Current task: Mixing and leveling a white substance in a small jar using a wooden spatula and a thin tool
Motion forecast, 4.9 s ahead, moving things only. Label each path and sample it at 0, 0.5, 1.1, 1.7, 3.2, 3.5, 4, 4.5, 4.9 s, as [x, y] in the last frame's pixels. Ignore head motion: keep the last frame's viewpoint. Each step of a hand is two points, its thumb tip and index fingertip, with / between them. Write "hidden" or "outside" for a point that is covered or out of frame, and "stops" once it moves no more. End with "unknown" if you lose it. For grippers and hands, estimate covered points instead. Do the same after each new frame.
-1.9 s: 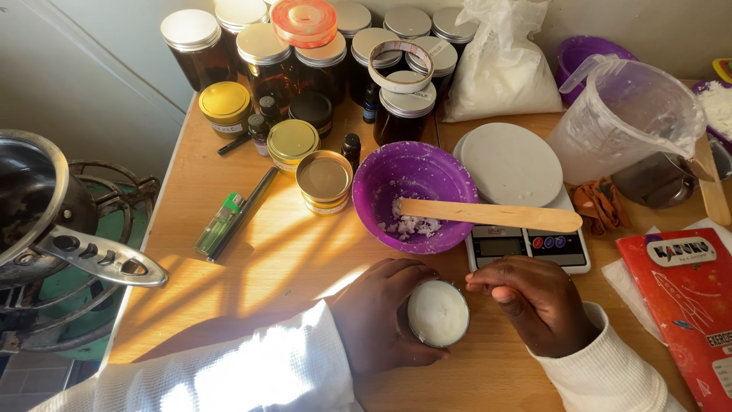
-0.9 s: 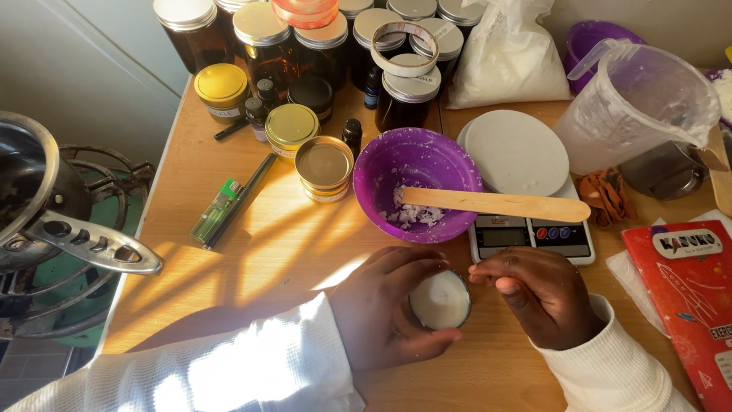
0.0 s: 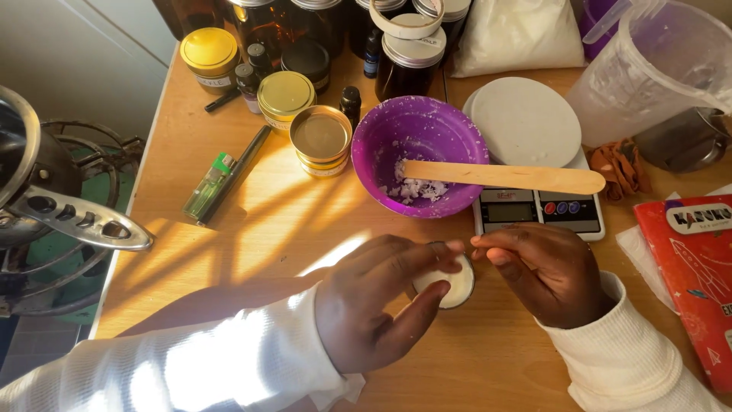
black pen with red clip: [223, 101] hidden hidden hidden [242, 98] [488, 217] [486, 239] [483, 241] [491, 257]
left hand: [443, 287]/[454, 253] [242, 71]/[238, 69] [237, 69]/[199, 29] [188, 77]/[167, 87] [160, 152]/[190, 143] [402, 215]/[443, 205] [422, 255]/[430, 223] [424, 260]/[420, 244] [432, 268]/[424, 224]
right hand: [495, 257]/[476, 241] [495, 262]/[476, 251] [500, 258]/[479, 251] [498, 260]/[479, 257] [503, 261]/[484, 250] [562, 222]/[521, 236] [560, 205]/[550, 255] [552, 228]/[527, 229] [584, 232]/[546, 233]

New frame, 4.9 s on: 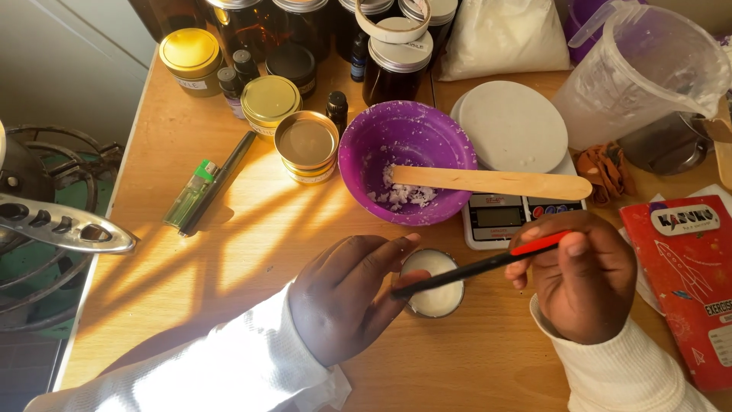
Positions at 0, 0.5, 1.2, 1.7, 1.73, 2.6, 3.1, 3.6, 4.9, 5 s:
black pen with red clip: [480, 267] [501, 251] [500, 236] [495, 239] [495, 239] [485, 234] [478, 236] [486, 233] stops
left hand: [421, 279]/[412, 235] [420, 286]/[416, 263] [437, 335]/[426, 253] stops
right hand: [573, 241]/[534, 241] [581, 242]/[546, 222] [501, 231]/[494, 234] [495, 241]/[488, 242] [494, 240]/[487, 241] [488, 228]/[480, 234] [482, 230]/[471, 236] [492, 224]/[485, 234] stops

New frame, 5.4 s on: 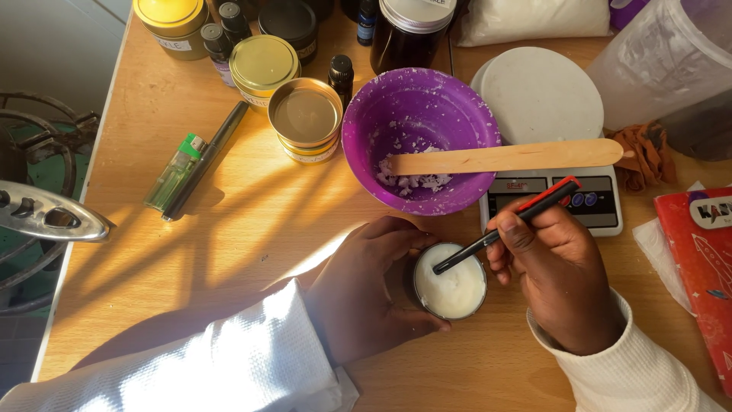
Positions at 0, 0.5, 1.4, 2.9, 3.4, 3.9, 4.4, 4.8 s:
black pen with red clip: [506, 225] [497, 227] [528, 218] [583, 208] [526, 230] stops
right hand: [509, 220]/[496, 225] [501, 219]/[489, 226] [541, 201]/[535, 206] [596, 206]/[582, 205] [531, 222]/[528, 214] [550, 206]/[530, 196] [590, 190]/[552, 198] [599, 188]/[562, 203]

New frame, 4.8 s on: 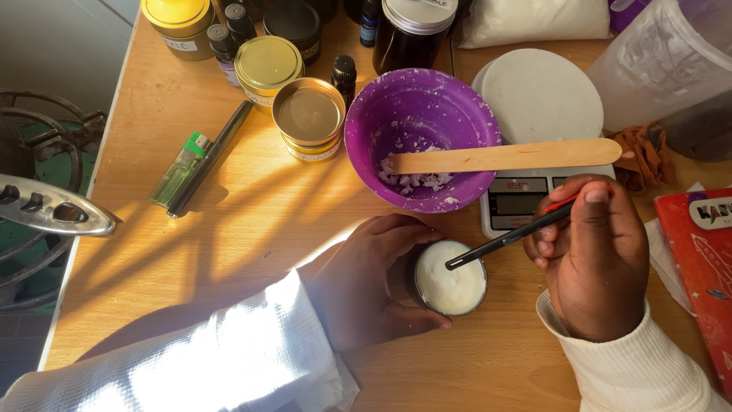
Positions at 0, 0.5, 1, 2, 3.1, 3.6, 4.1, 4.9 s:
black pen with red clip: [524, 231] [530, 226] [516, 230] [497, 233] [520, 233] [506, 232] [524, 230] [536, 236]
left hand: [449, 333]/[440, 237] [449, 334]/[440, 236] [448, 335]/[443, 238] [449, 334]/[440, 238] [450, 334]/[448, 242] [448, 336]/[440, 238] [456, 338]/[442, 232] [455, 322]/[433, 319]
right hand: [598, 186]/[562, 201] [595, 187]/[564, 201] [554, 196]/[550, 203] [536, 191]/[524, 208] [559, 202]/[555, 208] [547, 190]/[536, 204] [566, 179]/[551, 196] [550, 189]/[546, 204]

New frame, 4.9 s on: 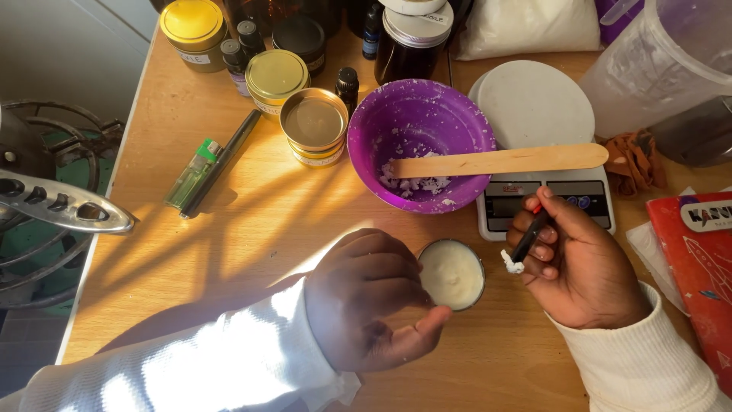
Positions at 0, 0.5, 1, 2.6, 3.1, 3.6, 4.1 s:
black pen with red clip: [530, 236] [527, 229] [511, 217] [397, 291] [421, 315] [417, 309] [418, 318]
crumpled white tissue: hidden hidden hidden [561, 234] [454, 262] [454, 269] [443, 275]
left hand: [449, 308]/[429, 308] [408, 399]/[372, 392] [459, 378]/[448, 359] [389, 313]/[398, 309] [403, 332]/[404, 358] [400, 326]/[405, 354] [401, 332]/[397, 357]
right hand: [542, 191]/[539, 205] [547, 189]/[539, 202] [575, 195]/[553, 202] [600, 235]/[576, 196] [485, 267]/[454, 237] [508, 265]/[459, 247] [462, 303]/[456, 282]

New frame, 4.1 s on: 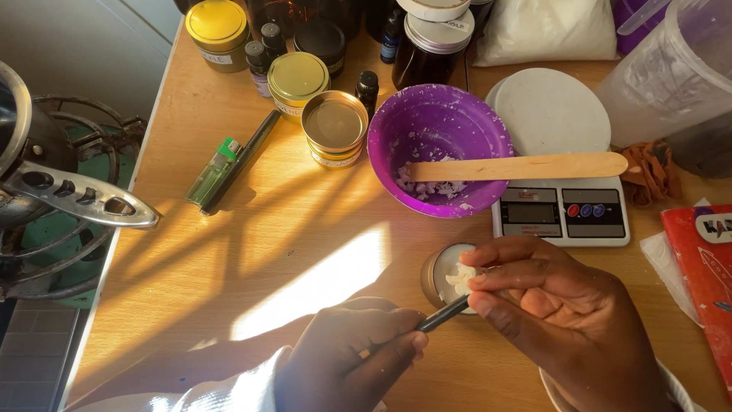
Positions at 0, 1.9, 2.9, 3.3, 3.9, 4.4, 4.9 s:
black pen with red clip: [435, 320] [251, 141] hidden hidden [247, 116] stops
wooden spatula: [516, 168] [516, 168] [516, 168] [516, 168] [519, 169] [561, 201] [600, 214]
left hand: [421, 333]/[414, 358] [262, 178]/[267, 129] [245, 141]/[232, 104] [255, 163]/[226, 98] [462, 335]/[452, 236] [471, 337]/[438, 222] [462, 328]/[444, 225]

